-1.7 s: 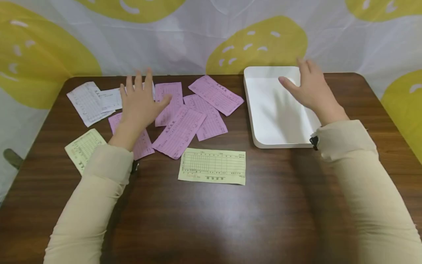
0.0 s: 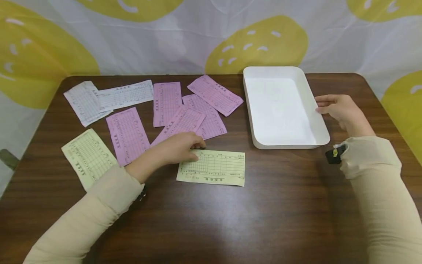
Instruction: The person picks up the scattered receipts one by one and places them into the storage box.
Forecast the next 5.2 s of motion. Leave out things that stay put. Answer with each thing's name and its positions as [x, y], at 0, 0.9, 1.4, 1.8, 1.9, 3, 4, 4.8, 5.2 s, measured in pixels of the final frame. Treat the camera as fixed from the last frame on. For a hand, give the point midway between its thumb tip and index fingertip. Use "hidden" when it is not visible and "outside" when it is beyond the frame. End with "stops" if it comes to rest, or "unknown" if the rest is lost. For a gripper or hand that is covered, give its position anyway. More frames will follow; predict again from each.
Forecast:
yellow receipt: [211, 167] [216, 162] [219, 154] [229, 135] [231, 129] [263, 98] [271, 120] [275, 123] [275, 123]
left hand: [205, 152] [205, 152] [208, 149] [212, 131] [213, 128] [250, 114] [260, 122] [236, 119] [200, 119]

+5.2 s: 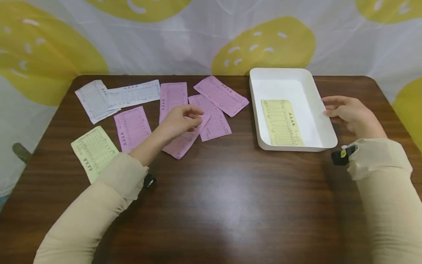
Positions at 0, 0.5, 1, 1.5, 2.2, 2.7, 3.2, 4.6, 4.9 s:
pink receipt: [184, 138] [184, 138] [184, 138] [183, 131] [184, 132] [183, 127] [205, 114] [275, 113] [279, 114]
left hand: [205, 118] [180, 122] [176, 127] [177, 128] [177, 128] [179, 119] [196, 115] [261, 115] [265, 117]

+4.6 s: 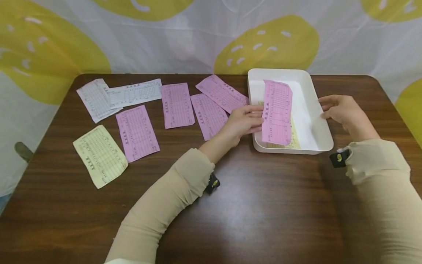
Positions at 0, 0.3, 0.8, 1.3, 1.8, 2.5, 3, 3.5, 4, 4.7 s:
pink receipt: [277, 112] [281, 114] [282, 117] [290, 124] stops
pink receipt: [222, 94] [222, 94] [222, 94] [222, 94] [222, 94] [225, 95] [226, 101] [228, 107] stops
left hand: [264, 115] [267, 117] [270, 119] [261, 113] [237, 108] [234, 110] [229, 117] [218, 116] [216, 120] [213, 114]

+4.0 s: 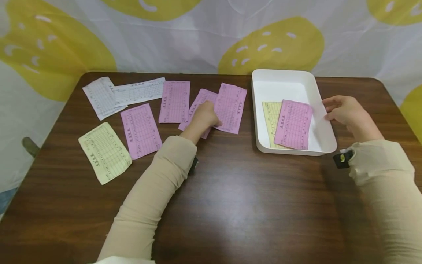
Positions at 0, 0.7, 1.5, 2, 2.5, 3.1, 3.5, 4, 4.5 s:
white plastic storage tray: [292, 112] [288, 113] [275, 112] stops
pink receipt: [229, 109] [230, 106] [221, 88] [242, 91] [265, 106] [273, 119] [271, 123] stops
left hand: [219, 119] [216, 114] [208, 101] [228, 106] [247, 116] [257, 121] [253, 117] [225, 112] [192, 113]
right hand: [319, 112] [316, 112] [303, 109] stops

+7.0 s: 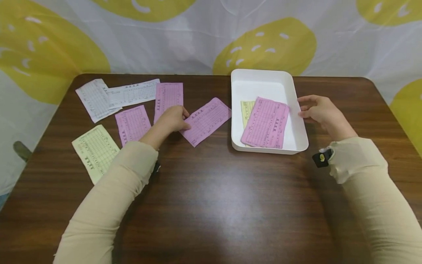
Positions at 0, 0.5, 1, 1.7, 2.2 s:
pink receipt: [206, 122] [205, 120] [205, 116] [199, 99] [207, 87]
left hand: [193, 122] [193, 123] [193, 116] [191, 104] [198, 101]

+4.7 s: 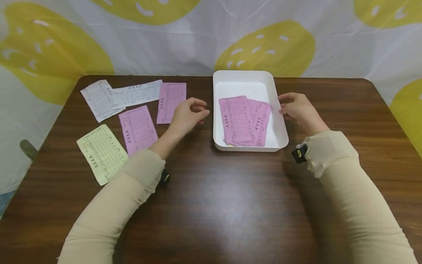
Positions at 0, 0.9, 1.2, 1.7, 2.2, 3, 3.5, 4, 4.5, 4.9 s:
pink receipt: [171, 102] [171, 102] [172, 103] [174, 104] [173, 104] [181, 96] [195, 83] [227, 92] [245, 106] [249, 111]
left hand: [209, 110] [169, 106] [166, 110] [167, 113] [166, 112] [173, 101] [187, 92] [216, 102] [233, 114] [238, 117]

